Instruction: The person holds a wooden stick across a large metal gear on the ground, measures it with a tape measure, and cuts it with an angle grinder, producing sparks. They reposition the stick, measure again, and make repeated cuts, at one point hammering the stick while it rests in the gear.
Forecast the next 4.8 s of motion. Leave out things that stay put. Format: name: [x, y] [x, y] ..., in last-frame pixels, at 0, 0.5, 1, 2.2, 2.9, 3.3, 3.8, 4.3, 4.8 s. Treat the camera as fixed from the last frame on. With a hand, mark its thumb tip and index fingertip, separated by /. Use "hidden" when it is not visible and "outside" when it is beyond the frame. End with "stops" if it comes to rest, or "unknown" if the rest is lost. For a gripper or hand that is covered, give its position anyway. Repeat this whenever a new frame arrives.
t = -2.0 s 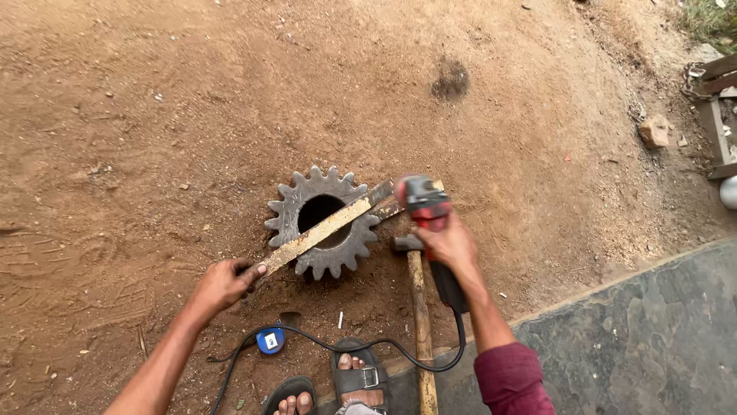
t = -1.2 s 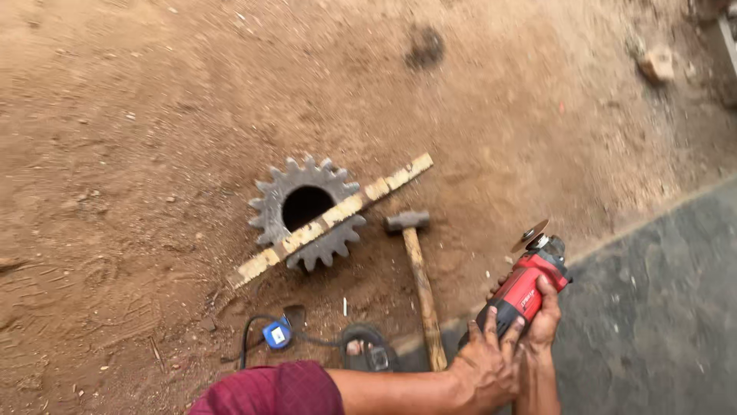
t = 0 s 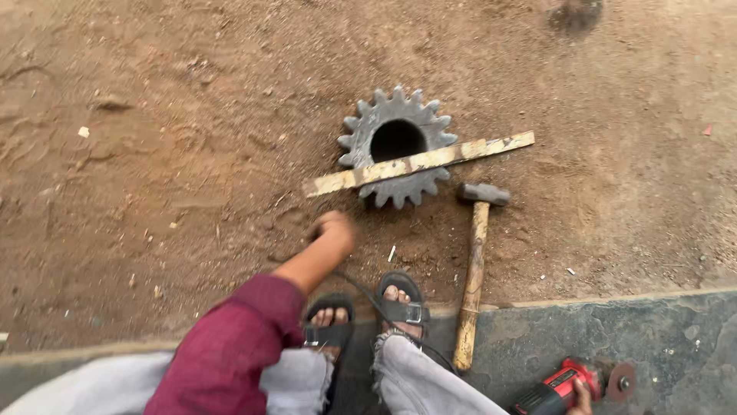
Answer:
red and black angle grinder: [561, 388] [558, 348] stops
blue tape measure: hidden hidden [270, 273] [279, 198] [302, 204] [307, 205] [314, 207] [319, 206] [323, 205]
small white chalk stick: [391, 252] [391, 252] [393, 249] hidden [392, 181] [387, 177] stops
left hand: [351, 244]/[355, 226] [343, 236]/[327, 248] [310, 248]/[312, 246] [288, 197]/[278, 195] [307, 203]/[300, 203] [314, 200]/[309, 204] [316, 203]/[309, 206] [321, 203]/[312, 205] [325, 201]/[316, 205]
right hand: [580, 348]/[568, 354] [509, 324]/[528, 323] [385, 249]/[392, 248] [481, 142]/[491, 144] [388, 189]/[386, 182] [382, 176]/[385, 169] [376, 182]/[381, 179] [379, 187]/[384, 184] [383, 183]/[388, 181]

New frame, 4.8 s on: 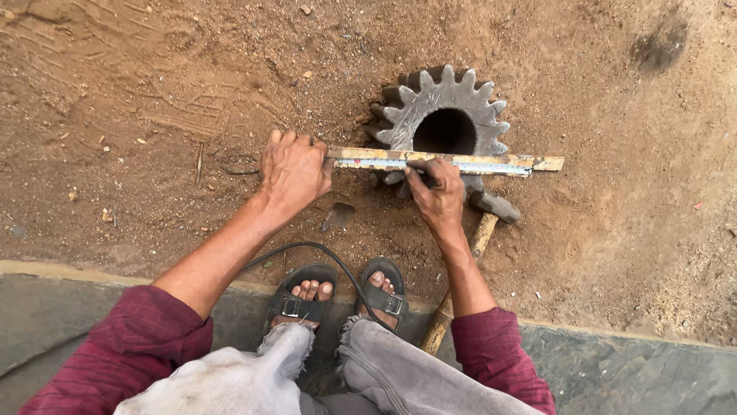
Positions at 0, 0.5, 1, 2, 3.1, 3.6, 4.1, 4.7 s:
blue tape measure: [324, 163] [327, 152] [316, 153] [327, 149] [333, 145] stops
small white chalk stick: [410, 168] [412, 164] [432, 156] [415, 156] [415, 153] [419, 156] stops
left hand: [329, 161]/[317, 160] [332, 154]/[316, 153] [321, 158]/[311, 151] [329, 143]/[321, 142] [334, 146]/[329, 138] [333, 146]/[324, 140] stops
right hand: [403, 164]/[407, 162] [408, 157]/[412, 158] [427, 147]/[436, 140] [413, 157]/[415, 154] [416, 153]/[419, 151] [418, 156]/[421, 155] [421, 156]/[423, 159] [419, 160]/[421, 163]

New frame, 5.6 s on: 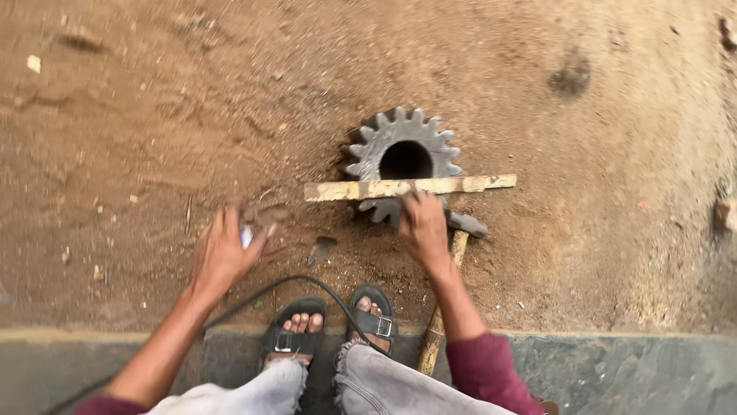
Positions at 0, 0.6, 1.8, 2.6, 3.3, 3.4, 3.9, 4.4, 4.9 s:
red and black angle grinder: [546, 407] [546, 407] [546, 407] [555, 365] [524, 312] [537, 318] [559, 315] [535, 267] [514, 245]
flat bar with chipped yellow paint: [394, 188] [450, 190] [405, 194] [416, 181] [416, 181] [416, 181] [412, 184] [423, 182] [422, 187]
blue tape measure: [245, 236] [224, 281] stops
left hand: [267, 232]/[240, 204] [351, 230]/[358, 183] [364, 184]/[377, 167] [403, 223]/[403, 212] [420, 344]/[449, 306] [424, 341]/[454, 305] [400, 183]/[392, 175] [420, 172]/[396, 178] [419, 174]/[391, 191]
right hand: [396, 204]/[390, 195] [438, 189]/[457, 177] [477, 386]/outside [518, 335]/[533, 324] [496, 295]/[494, 284] [504, 299]/[502, 292] [513, 313]/[521, 306] [485, 274]/[500, 267] [470, 269]/[492, 262]

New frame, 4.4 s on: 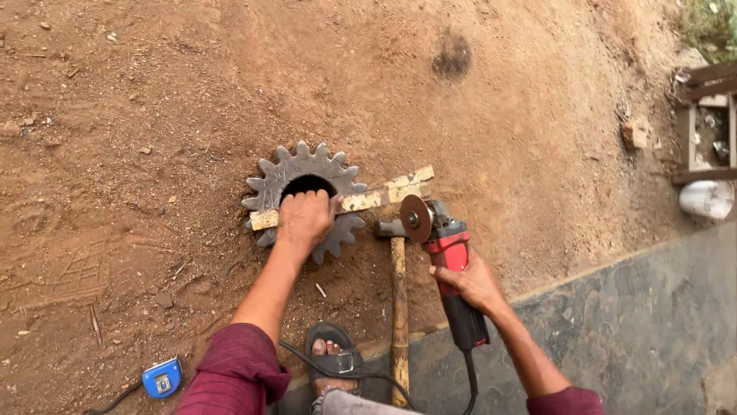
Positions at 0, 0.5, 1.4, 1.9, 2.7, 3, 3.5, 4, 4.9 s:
red and black angle grinder: [451, 267] [434, 258] [430, 259] [428, 255] [429, 249] [428, 247] stops
left hand: [340, 192]/[321, 203] [341, 193]/[321, 217] [343, 192]/[321, 212] [345, 192]/[323, 212] [350, 190]/[331, 213] [351, 191]/[334, 213] [354, 190]/[335, 215] [355, 188]/[338, 213] [358, 185]/[343, 210]
right hand: [433, 270]/[447, 256] [418, 269]/[439, 253] [414, 269]/[435, 251] [415, 267]/[436, 248] [418, 258]/[438, 239] [418, 256]/[438, 237] [421, 255]/[439, 236] [420, 252]/[442, 232] [422, 248]/[440, 230]

